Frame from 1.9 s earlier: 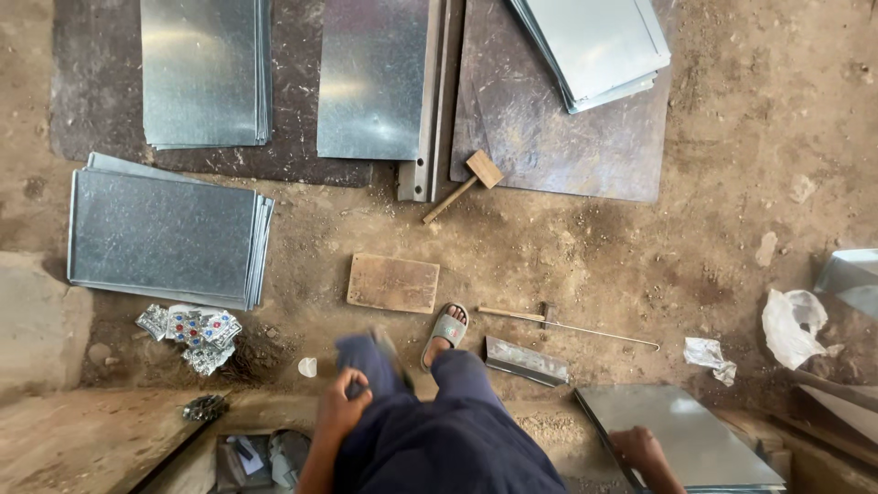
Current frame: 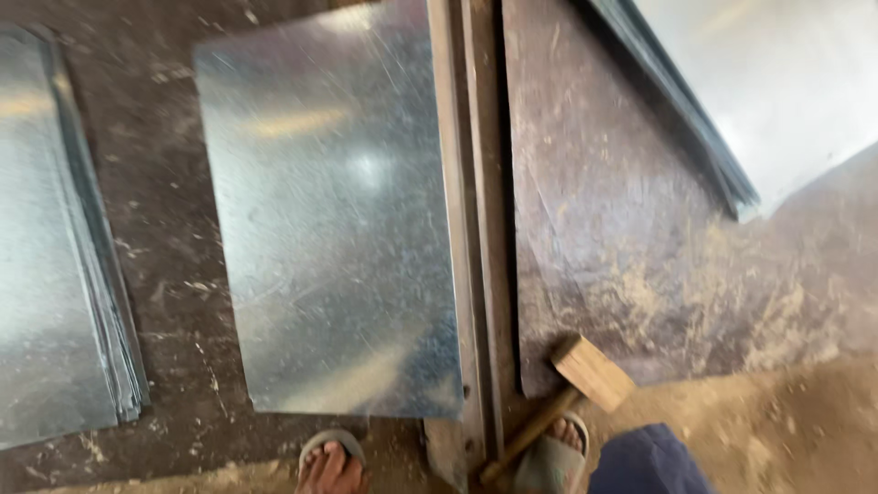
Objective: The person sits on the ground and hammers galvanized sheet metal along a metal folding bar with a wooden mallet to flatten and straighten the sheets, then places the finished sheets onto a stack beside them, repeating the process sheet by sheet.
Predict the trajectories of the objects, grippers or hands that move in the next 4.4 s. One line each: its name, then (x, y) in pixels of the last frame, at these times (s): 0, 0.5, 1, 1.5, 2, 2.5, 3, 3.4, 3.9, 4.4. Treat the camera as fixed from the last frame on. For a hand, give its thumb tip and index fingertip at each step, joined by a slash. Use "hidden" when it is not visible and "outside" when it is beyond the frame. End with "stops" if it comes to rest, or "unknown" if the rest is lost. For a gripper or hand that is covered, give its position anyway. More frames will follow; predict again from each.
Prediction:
wooden mallet: (584, 380) (584, 380) (584, 380) (584, 380) (601, 362) (536, 369) (524, 379) (625, 470) (522, 371) (582, 423)
galvanized metal sheet: (336, 220) (336, 220) (336, 220) (336, 220) (336, 220) (336, 220) (341, 238) (340, 241) (339, 223) (340, 230)
left hand: (374, 445)/(362, 427) (379, 456)/(371, 432) (358, 452)/(360, 431) outside outside (462, 274)/(441, 234) (462, 246)/(462, 233) stops
right hand: (516, 493)/(526, 482) outside outside (670, 429)/(676, 416) (545, 393)/(556, 393) (515, 452)/(508, 470) (535, 471)/outside outside (541, 481)/(536, 486) (528, 491)/outside

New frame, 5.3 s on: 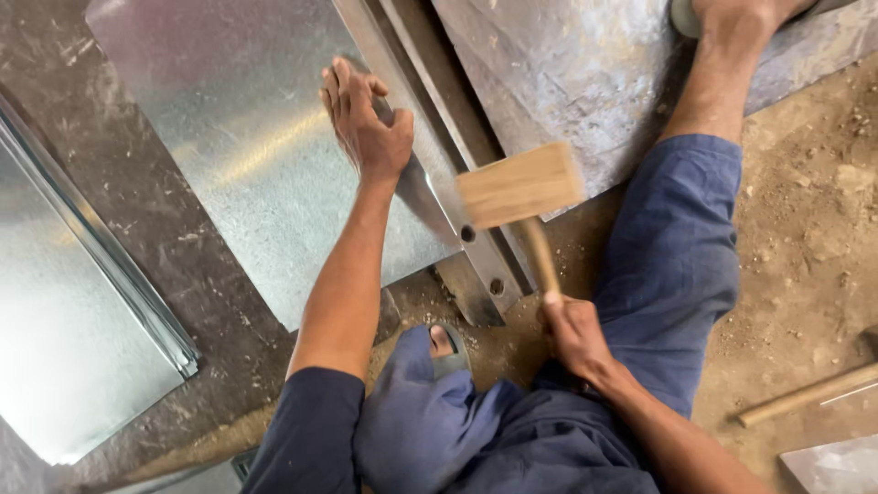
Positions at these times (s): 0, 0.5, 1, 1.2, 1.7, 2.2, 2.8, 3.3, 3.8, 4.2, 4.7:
wooden mallet: (521, 199) (517, 192) (509, 195) (506, 185) outside outside outside outside outside outside outside
galvanized metal sheet: (274, 137) (272, 134) (301, 175) (308, 188) (309, 186) (305, 180) (307, 179) (301, 174) stops
left hand: (389, 109)/(380, 94) (388, 110)/(379, 92) (415, 146)/(406, 128) (429, 166)/(414, 136) (391, 93)/(373, 67) (393, 93)/(380, 76) (395, 98)/(380, 78) (393, 97)/(380, 75) (393, 92)/(379, 74) (399, 99)/(387, 79) (400, 98)/(389, 80)
right hand: (564, 293)/(554, 323) (555, 292)/(549, 320) (536, 263)/(541, 295) (532, 248)/(536, 280) (466, 78)/(467, 114) (428, 13)/(438, 38) outside (453, 8)/(460, 39) (484, 49)/(484, 81) outside/(455, 5) outside/(438, 4)

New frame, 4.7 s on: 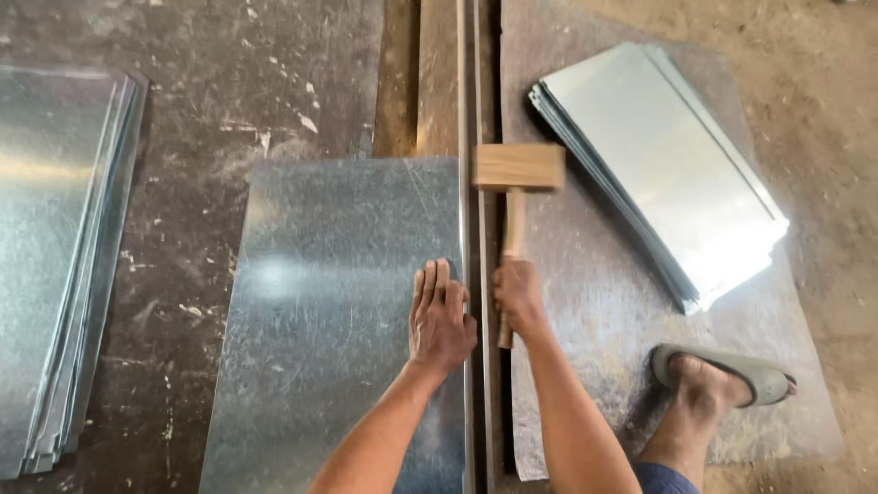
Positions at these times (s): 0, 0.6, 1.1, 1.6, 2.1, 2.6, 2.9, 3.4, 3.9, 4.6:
wooden mallet: (517, 178) (577, 138) (591, 226) (708, 319) (560, 349) (510, 450) outside (560, 427) (520, 312) (676, 233)
left hand: (458, 313)/(460, 298) (457, 311)/(462, 295) (439, 285)/(428, 256) (430, 287)/(425, 255) (430, 281)/(429, 252) (437, 289)/(437, 273) (440, 289)/(438, 273) (434, 284)/(437, 258) (432, 290)/(434, 263) (465, 312)/(448, 252)
right hand: (530, 249)/(514, 270) (538, 242)/(524, 262) (543, 331)/(531, 352) (567, 420)/(548, 440) outside outside outside outside (520, 423)/(511, 452) (551, 322)/(536, 332)

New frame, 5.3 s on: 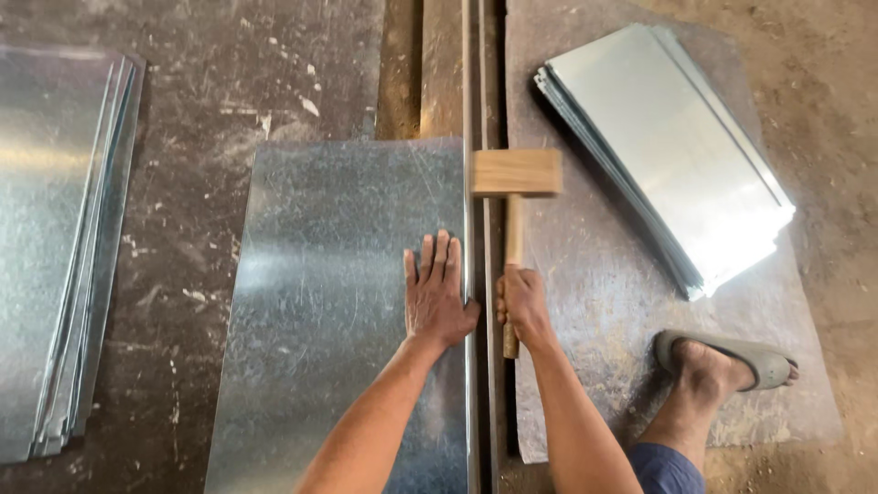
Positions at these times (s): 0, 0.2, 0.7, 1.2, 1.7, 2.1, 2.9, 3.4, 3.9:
wooden mallet: (516, 184) (565, 172) (591, 192) (650, 275) (614, 325) (576, 320) (543, 415) (544, 464) (559, 406)
left hand: (468, 304)/(450, 239) (468, 303)/(450, 237) (460, 275)/(448, 240) (441, 274)/(447, 239) (448, 286)/(444, 259) (442, 285)/(426, 252) (443, 286)/(428, 253) (444, 284)/(429, 251) (458, 294)/(461, 262)
right hand: (527, 257)/(513, 283) (529, 250)/(515, 272) (546, 276)/(529, 297) (552, 358)/(532, 379) (587, 431)/(566, 444) (562, 428)/(543, 440) outside outside outside

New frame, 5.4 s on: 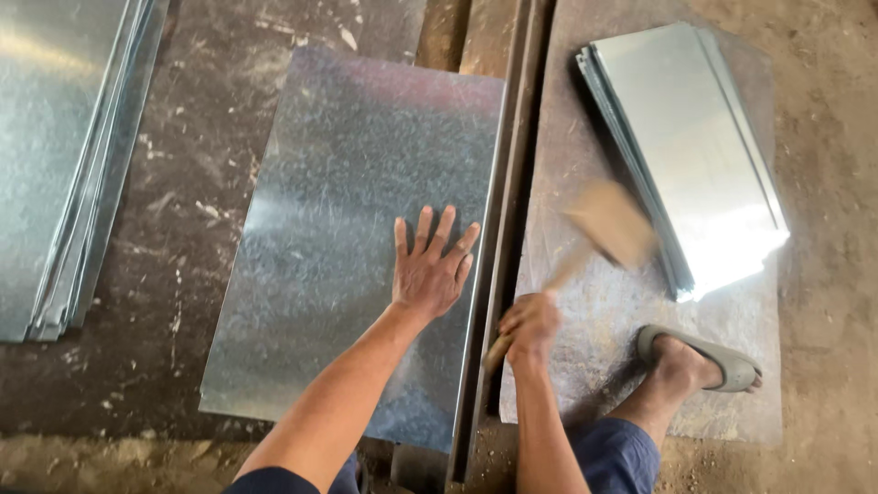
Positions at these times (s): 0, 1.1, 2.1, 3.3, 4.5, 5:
wooden mallet: (604, 232) (607, 125) (551, 312) (551, 312) (541, 319) (548, 344)
galvanized metal sheet: (364, 240) (366, 239) (417, 251) (292, 252) (284, 260) (287, 264)
left hand: (469, 258)/(475, 227) (467, 256)/(474, 223) (334, 376)/(350, 385) (118, 205)/(64, 162) (460, 280)/(470, 266) (457, 281)/(465, 272)
right hand: (540, 297)/(528, 307) (562, 181)/(536, 200) (465, 295)/(480, 328) (444, 342)/(447, 373) (491, 396)/(496, 411) (502, 437)/(498, 463)

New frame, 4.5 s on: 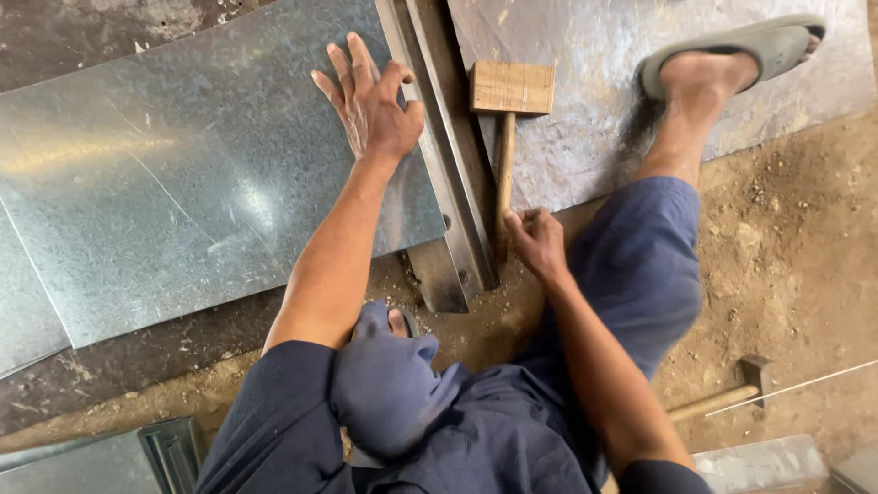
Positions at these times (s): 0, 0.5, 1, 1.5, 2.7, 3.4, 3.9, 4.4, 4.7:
wooden mallet: (510, 100) (523, 121) (510, 211) (746, 250) (580, 204) (469, 67) outside (418, 4) outside
galvanized metal sheet: (219, 178) (226, 181) (218, 177) (224, 174) (209, 173) (199, 180) stops
left hand: (407, 107)/(408, 85) (407, 110)/(409, 95) (407, 106)/(409, 93) (406, 102)/(406, 91) (407, 105)/(407, 96) (404, 96)/(382, 67) stops
right hand: (499, 207)/(513, 219) (522, 237)/(529, 262) (531, 308)/(522, 321) (562, 308)/(542, 315) (536, 296)/(523, 323) (486, 159)/(486, 195) (450, 66)/(455, 96) (477, 123)/(474, 150) (470, 90)/(473, 119)

